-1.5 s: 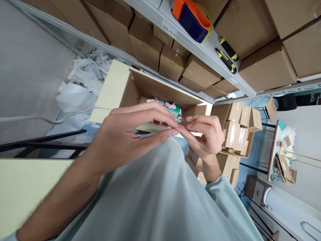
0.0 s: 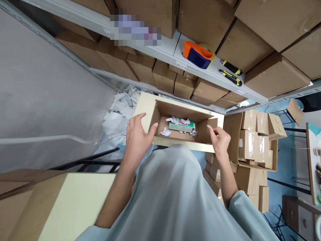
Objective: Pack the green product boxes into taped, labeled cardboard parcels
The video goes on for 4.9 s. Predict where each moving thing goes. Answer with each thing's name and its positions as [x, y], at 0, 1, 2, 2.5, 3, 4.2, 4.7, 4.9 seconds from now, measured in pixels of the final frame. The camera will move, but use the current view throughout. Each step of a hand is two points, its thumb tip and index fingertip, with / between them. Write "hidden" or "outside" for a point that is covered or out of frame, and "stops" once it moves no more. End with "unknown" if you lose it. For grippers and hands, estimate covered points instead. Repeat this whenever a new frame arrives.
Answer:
long cardboard box: [183, 125] [181, 129] [182, 125] [179, 126] [175, 122] stops
orange and blue tape dispenser: [198, 55] [198, 55] [198, 55] [198, 55] [192, 51] [193, 130] [174, 145] [174, 151]
left hand: [155, 124]/[147, 115] [168, 121]/[158, 109] [168, 119]/[165, 108] [163, 117]/[169, 107] [177, 86]/[175, 63] [169, 148]/[174, 146] [112, 177]/[116, 168] [108, 184]/[114, 187]
right hand: [209, 127]/[209, 129] [207, 125]/[207, 127] [196, 125]/[203, 125] [194, 120]/[201, 118] [194, 59]/[197, 51] [179, 148]/[179, 138] [188, 147]/[182, 149] [188, 149]/[184, 155]

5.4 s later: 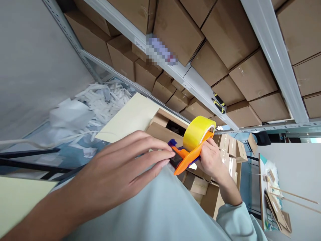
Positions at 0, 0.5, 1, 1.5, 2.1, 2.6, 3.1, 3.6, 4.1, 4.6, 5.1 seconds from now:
orange and blue tape dispenser: [193, 146] [172, 155] [197, 135] [185, 131] [178, 131] [179, 132] [184, 134] [213, 149] [206, 150] [206, 151] [208, 144]
left hand: [163, 155]/[174, 160] [151, 147]/[152, 154] [149, 119]/[148, 125] [148, 114]/[147, 119] [149, 117]/[145, 122] [149, 119]/[148, 120] [155, 122]/[152, 120] [158, 123]/[155, 123] [155, 124]/[154, 122] [150, 125]/[148, 121] [169, 123]/[167, 115]
right hand: [196, 149]/[192, 157] [175, 168]/[180, 163] [197, 139]/[201, 141] [185, 132]/[189, 137] [178, 131]/[182, 137] [178, 132]/[183, 140] [179, 135]/[184, 140] [215, 151]/[215, 153] [207, 145]/[208, 149] [201, 151]/[206, 154] [204, 145]/[207, 145]

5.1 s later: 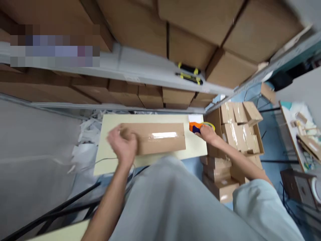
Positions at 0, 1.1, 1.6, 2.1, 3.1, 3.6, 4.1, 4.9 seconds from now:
long cardboard box: [153, 138] [154, 136] [152, 138] [158, 138] [163, 134] [156, 136] [146, 148] [151, 137]
orange and blue tape dispenser: [201, 129] [154, 67] stops
left hand: [135, 134]/[128, 126] [127, 128]/[115, 115] unknown
right hand: [196, 133]/[200, 130] [165, 79]/[169, 64] [181, 137]/[185, 131] [184, 135]/[183, 131] [183, 131]/[180, 131] [176, 137]/[178, 134] [170, 163]/[174, 157] [185, 151]/[184, 146]

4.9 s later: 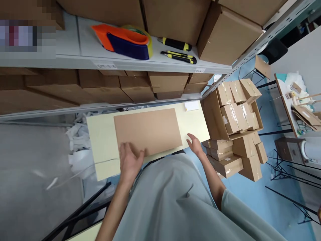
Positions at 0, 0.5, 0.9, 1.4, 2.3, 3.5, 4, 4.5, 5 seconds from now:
white adhesive label: hidden [192, 104] [192, 104] [192, 100] [201, 103] [218, 113] [160, 136] [133, 171] [112, 176]
left hand: [144, 149]/[130, 142] [189, 122]/[184, 116] [192, 120]/[188, 116] [193, 115]/[189, 111] [194, 109]/[195, 104] [212, 112]/[208, 112] [155, 149]/[163, 149] [107, 171]/[121, 165] [56, 199]/[79, 187]
right hand: [187, 140]/[186, 135] [188, 111]/[186, 106] [187, 112]/[183, 109] [195, 100]/[194, 101] [207, 97]/[205, 101] [223, 116]/[220, 117] [164, 151]/[158, 147] [137, 174]/[153, 168] [119, 180]/[139, 174]

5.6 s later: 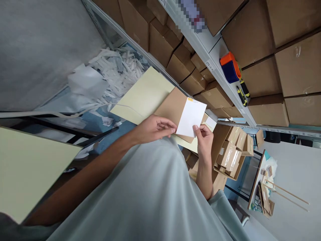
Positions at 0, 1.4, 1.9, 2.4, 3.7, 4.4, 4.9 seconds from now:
white adhesive label: [191, 118] [181, 127] [191, 120] [192, 120] [198, 129] [203, 131] [210, 127]
label backing paper: hidden hidden [104, 59] outside hidden hidden hidden
left hand: [176, 132]/[176, 131] [180, 133]/[180, 135] [103, 65]/[106, 69] [134, 21]/[119, 7] [196, 130]/[189, 131] [201, 133]/[193, 135] [192, 128]/[187, 128]
right hand: [195, 125]/[195, 132] [188, 131]/[187, 134] [202, 132]/[199, 136] [200, 130]/[198, 134] [193, 143]/[188, 145] [208, 137]/[204, 139] [208, 138]/[205, 139]

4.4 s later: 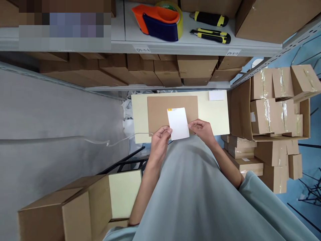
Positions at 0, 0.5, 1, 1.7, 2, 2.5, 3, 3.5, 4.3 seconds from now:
white adhesive label: [178, 123] [184, 112] [152, 140] [174, 116] stops
left hand: [172, 128]/[169, 134] [166, 126]/[166, 127] [159, 134]/[160, 132] [168, 120]/[169, 122] [167, 120]/[169, 122] [168, 119]/[169, 121] [167, 119]/[169, 122] [169, 117]/[166, 113] [174, 121]/[172, 106]
right hand: [187, 125]/[190, 128] [190, 125]/[188, 128] [168, 144]/[167, 147] [181, 118]/[181, 121] [182, 118]/[181, 120] [181, 117]/[181, 120] [180, 117]/[180, 120] [179, 116]/[182, 114] [176, 118]/[176, 108]

